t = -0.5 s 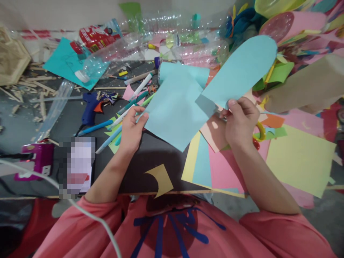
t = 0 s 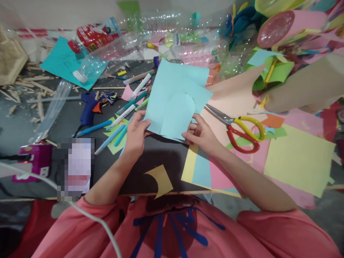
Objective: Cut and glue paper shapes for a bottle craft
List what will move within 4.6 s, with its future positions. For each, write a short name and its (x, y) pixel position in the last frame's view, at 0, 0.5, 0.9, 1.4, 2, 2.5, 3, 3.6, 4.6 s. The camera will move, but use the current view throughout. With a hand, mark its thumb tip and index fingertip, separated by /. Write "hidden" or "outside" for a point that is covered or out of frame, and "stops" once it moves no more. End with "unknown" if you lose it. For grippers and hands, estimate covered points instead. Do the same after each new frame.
light blue square paper sheet: (173, 97) (161, 93) (159, 88) (179, 100) (183, 116) (177, 125) (170, 128) (170, 127) (171, 146)
light blue arch-shaped paper cutout: (178, 116) (209, 103) (194, 137) (199, 146) (199, 146) (199, 146) (199, 146) (191, 135) (198, 104)
left hand: (152, 119)/(150, 115) (135, 111)/(130, 99) (135, 108)/(126, 96) (150, 117)/(145, 105) (173, 151)/(182, 122) (172, 135)/(167, 111) (168, 128)/(160, 115) (167, 128)/(159, 115) (174, 145)/(174, 124)
right hand: (180, 134)/(184, 119) (219, 110)/(217, 93) (200, 128)/(190, 127) (196, 109)/(188, 108) (192, 110)/(178, 114) (177, 126)/(172, 124) (181, 124)/(185, 129) (190, 113)/(191, 121) (199, 110)/(203, 113)

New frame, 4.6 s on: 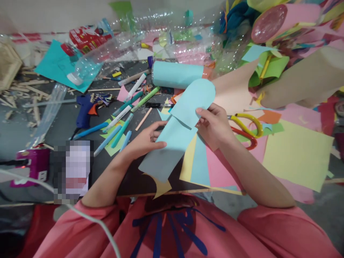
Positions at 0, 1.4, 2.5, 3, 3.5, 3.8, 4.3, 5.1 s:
light blue square paper sheet: (168, 145) (165, 129) (169, 150) (160, 133) (172, 151) (196, 155) (191, 158) (192, 156)
light blue arch-shaped paper cutout: (193, 102) (195, 105) (196, 106) (215, 99) (193, 134) (203, 134) (179, 117) (174, 121)
left hand: (171, 145)/(170, 124) (163, 129)/(155, 112) (169, 131)/(165, 125) (146, 118)/(156, 123) (150, 120)/(159, 112) (169, 153)/(174, 146) (167, 161)/(171, 157) (175, 155)/(176, 143)
right hand: (194, 108)/(199, 112) (201, 105)/(204, 96) (198, 109)/(202, 97) (208, 102)/(208, 107) (195, 127)/(210, 130) (206, 128)/(219, 131) (182, 114)/(192, 119) (179, 118)/(188, 122)

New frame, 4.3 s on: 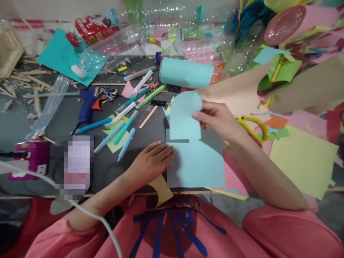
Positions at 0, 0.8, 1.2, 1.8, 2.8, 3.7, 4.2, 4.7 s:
light blue arch-shaped paper cutout: (185, 116) (178, 120) stops
black pen: (160, 103) (160, 103) (160, 103) (162, 103) (216, 117) (220, 126) (224, 122) (224, 122)
left hand: (170, 161)/(174, 156) (178, 155)/(180, 143) (178, 155)/(180, 142) (178, 156)/(182, 139) (178, 156)/(182, 140) (178, 157)/(181, 140) (178, 156)/(181, 138) (177, 156)/(181, 137)
right hand: (190, 114)/(199, 120) (184, 118)/(193, 122) (182, 118)/(192, 123) (170, 105)/(167, 106) (208, 109)/(200, 121) (192, 123)/(191, 124) (193, 121)/(200, 130) (195, 123)/(200, 132)

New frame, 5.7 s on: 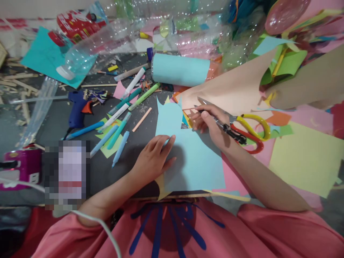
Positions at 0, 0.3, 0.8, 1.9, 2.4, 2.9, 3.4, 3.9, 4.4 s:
light blue square paper sheet: (193, 159) (193, 159) (193, 159) (186, 141) (188, 151) (187, 157) (189, 159) (192, 159) (192, 159)
light blue arch-shaped paper cutout: (169, 122) (161, 119) (154, 112) stops
black pen: (220, 125) (219, 129) (180, 115) stops
left hand: (174, 157)/(175, 138) (162, 144)/(160, 128) (165, 149)/(166, 151) (167, 127)/(163, 133) (164, 131)/(157, 127) (166, 128)/(161, 137) (166, 128)/(160, 139) (169, 132)/(164, 140) (170, 132)/(164, 140)
right hand: (199, 112)/(193, 112) (197, 117)/(191, 113) (193, 132)/(196, 128) (164, 141)/(158, 111) (170, 147)/(173, 145) (166, 126)/(172, 130) (167, 127)/(172, 134) stops

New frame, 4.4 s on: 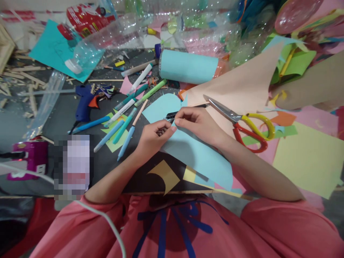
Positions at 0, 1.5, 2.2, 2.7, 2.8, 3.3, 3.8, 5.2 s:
light blue square paper sheet: (197, 154) (188, 139) (204, 123) (171, 103) (166, 97) (165, 106) (155, 92) (147, 83)
scissors with red and yellow handles: (240, 121) (240, 121) (240, 121) (240, 121) (240, 121) (238, 122) (237, 122) (226, 164)
left hand: (176, 128)/(169, 136) (167, 121)/(160, 132) (178, 137)/(171, 140) (156, 110)/(155, 123) (152, 107)/(154, 115) (161, 120)/(169, 119) (145, 110)/(143, 108) (142, 108)/(141, 106)
right hand: (175, 122)/(178, 127) (187, 128)/(194, 133) (209, 88)/(215, 94) (194, 87)/(191, 80) (182, 100)/(183, 103) (175, 115)/(194, 126) (225, 121)/(221, 115) (217, 164)/(216, 167)

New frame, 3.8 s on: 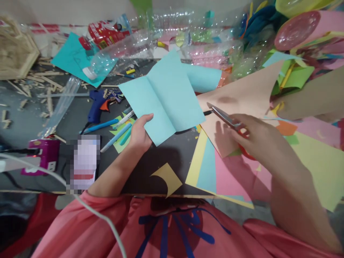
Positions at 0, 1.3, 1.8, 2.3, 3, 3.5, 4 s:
light blue square paper sheet: (163, 99) (157, 90) (165, 94) (166, 89) (167, 93) (179, 105) hidden
scissors with red and yellow handles: (239, 130) (229, 169) (224, 165) (218, 160) (218, 162) (218, 164) (214, 162)
left hand: (152, 115)/(151, 112) (150, 113)/(149, 111) (156, 116)/(155, 113) (156, 118)/(154, 112) (158, 119)/(153, 115) (165, 128)/(162, 126) unknown
right hand: (228, 128)/(224, 122) (219, 169)/(219, 172) unknown

